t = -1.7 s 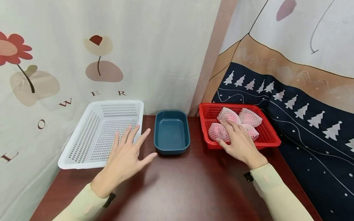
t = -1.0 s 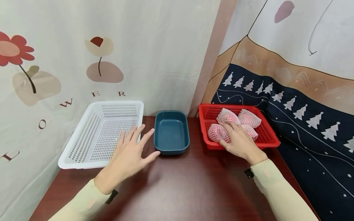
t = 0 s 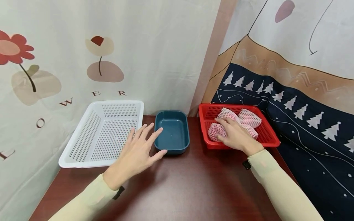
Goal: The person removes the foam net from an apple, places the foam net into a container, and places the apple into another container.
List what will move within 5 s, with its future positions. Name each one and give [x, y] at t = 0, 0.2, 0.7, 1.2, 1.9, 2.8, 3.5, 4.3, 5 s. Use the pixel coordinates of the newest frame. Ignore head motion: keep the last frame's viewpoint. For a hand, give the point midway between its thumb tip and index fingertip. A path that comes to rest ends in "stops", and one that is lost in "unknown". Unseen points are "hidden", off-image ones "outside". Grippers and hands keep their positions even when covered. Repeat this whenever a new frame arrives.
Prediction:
left hand: [159, 140] [161, 140] [169, 140] [177, 140] [185, 141] [194, 140] [199, 138] [201, 136] [204, 133]

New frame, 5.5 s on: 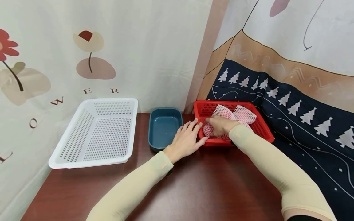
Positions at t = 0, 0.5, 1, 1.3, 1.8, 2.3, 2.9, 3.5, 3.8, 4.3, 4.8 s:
red apple: [211, 130] [211, 130] [211, 130] [211, 129] [209, 127] [209, 123] [209, 119] [212, 119] [213, 118] [212, 116] [211, 116]
white foam net: [211, 130] [211, 130] [211, 130] [211, 129] [209, 127] [209, 122] [209, 119] [212, 119] [213, 118] [212, 115] [211, 115]
right hand: [203, 130] [203, 130] [204, 129] [202, 129] [202, 125] [201, 120] [203, 117] [206, 118] stops

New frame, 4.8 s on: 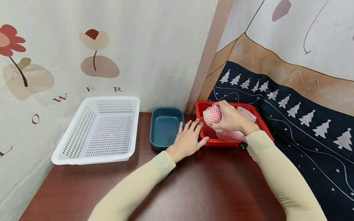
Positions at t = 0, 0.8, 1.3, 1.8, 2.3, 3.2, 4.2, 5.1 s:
red apple: [212, 116] [213, 121] [214, 123] [213, 125] [213, 126] [211, 130] [204, 138] [190, 154]
white foam net: [212, 115] [213, 121] [214, 122] [213, 124] [213, 126] [211, 130] [203, 138] [190, 154]
right hand: [208, 115] [208, 120] [209, 122] [209, 125] [208, 126] [206, 130] [198, 139] [184, 155]

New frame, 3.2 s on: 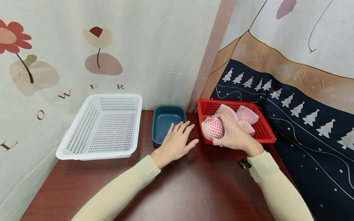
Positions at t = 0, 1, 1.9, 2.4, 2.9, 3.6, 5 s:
red apple: [213, 128] [205, 136] [191, 151] [187, 157] [186, 158] [186, 159] [180, 160]
white foam net: [213, 128] [205, 136] [191, 151] [187, 157] [186, 158] [186, 159] [180, 160]
left hand: [191, 133] [178, 137] [169, 141] [168, 144] [168, 146] unknown
right hand: [208, 128] [200, 137] [185, 153] [182, 158] [180, 159] [178, 161] [174, 161]

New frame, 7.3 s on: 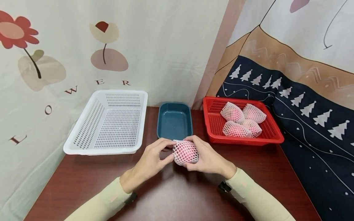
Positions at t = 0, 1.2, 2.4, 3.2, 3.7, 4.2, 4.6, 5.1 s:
red apple: [186, 153] [184, 150] [181, 148] [178, 147] [176, 146] [175, 145] [173, 144] [170, 143]
white foam net: [186, 153] [187, 150] [187, 148] [185, 147] [185, 147] [185, 147] [185, 146] [187, 144]
left hand: [170, 150] [174, 149] [173, 146] [171, 145] [170, 145] [170, 144] [169, 142] [167, 140]
right hand: [178, 154] [179, 150] [179, 147] [177, 145] [177, 146] [181, 145] [183, 144] [186, 143]

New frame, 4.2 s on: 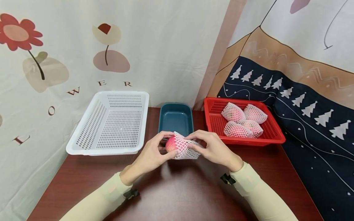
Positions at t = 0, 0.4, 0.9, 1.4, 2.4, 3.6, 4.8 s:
red apple: [176, 145] [174, 144] [171, 143] [170, 142] [168, 144] [169, 147] [169, 147]
white foam net: [186, 147] [187, 146] [188, 145] [192, 141] [187, 125] [175, 114] [176, 123]
left hand: [171, 144] [171, 143] [168, 140] [166, 140] [164, 141] [165, 145] [166, 144]
right hand: [182, 145] [185, 144] [188, 143] [193, 138] [188, 121] [171, 110] [170, 126]

